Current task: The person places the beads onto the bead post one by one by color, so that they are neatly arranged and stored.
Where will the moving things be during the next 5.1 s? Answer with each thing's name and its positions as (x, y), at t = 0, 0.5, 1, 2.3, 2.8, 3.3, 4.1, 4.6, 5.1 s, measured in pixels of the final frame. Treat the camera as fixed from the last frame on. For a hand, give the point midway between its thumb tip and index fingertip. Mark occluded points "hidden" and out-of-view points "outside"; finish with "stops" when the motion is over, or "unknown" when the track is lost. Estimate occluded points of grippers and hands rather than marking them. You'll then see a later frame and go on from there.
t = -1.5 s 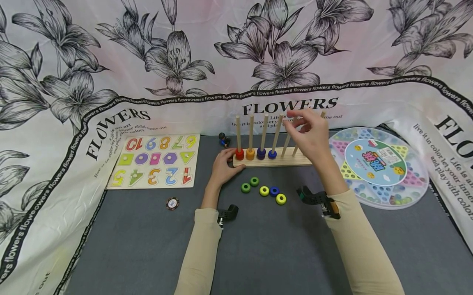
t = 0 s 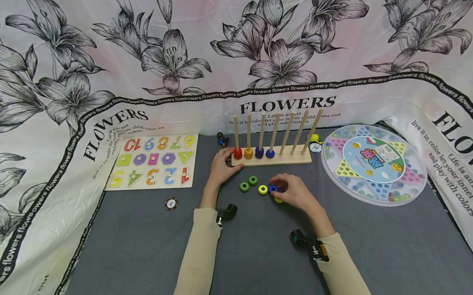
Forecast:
blue bead: (273, 189) (275, 180) (283, 155) (270, 150) stops
green bead: (253, 180) (253, 180) (253, 180) (253, 180) (253, 180) (253, 180) (252, 178) (261, 163) (273, 142)
right hand: (274, 187) (276, 179) (285, 154) (284, 112) (278, 139) (262, 163) (254, 175) (263, 161) (275, 141)

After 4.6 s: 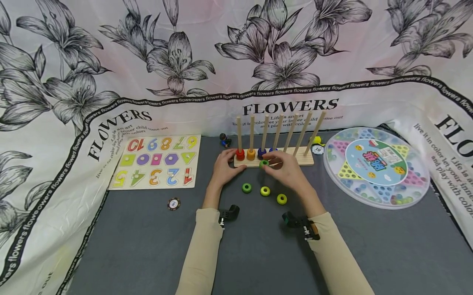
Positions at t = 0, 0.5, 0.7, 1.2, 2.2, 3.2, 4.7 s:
green bead: (264, 164) (276, 144) (281, 136) (292, 114) (284, 155) stops
green bead: (247, 188) (247, 188) (247, 188) (247, 188) (247, 188) (247, 188) (265, 163)
right hand: (266, 162) (278, 143) (283, 134) (294, 113) (301, 113) (265, 159) (266, 161)

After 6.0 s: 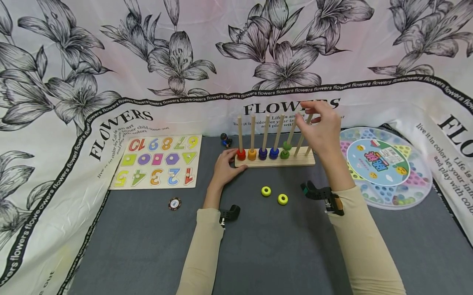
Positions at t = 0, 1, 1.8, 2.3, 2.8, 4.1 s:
yellow bead: (266, 191) (266, 191) (266, 190) (273, 177) (295, 150) (296, 155)
right hand: (303, 110) (277, 176) (269, 189) (277, 177) (299, 151) (314, 112)

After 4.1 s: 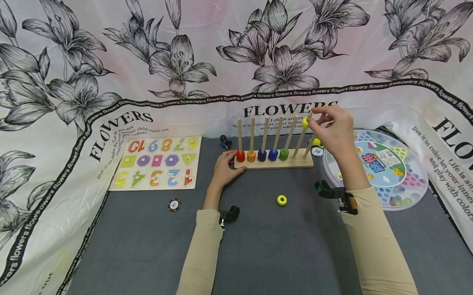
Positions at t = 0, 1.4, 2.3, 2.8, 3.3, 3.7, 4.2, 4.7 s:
yellow bead: (282, 200) (282, 200) (283, 199) (290, 191) (278, 193) (278, 193) (262, 194) (281, 174)
right hand: (313, 114) (289, 179) (282, 197) (287, 187) (295, 173) (270, 192) (260, 192) (278, 171)

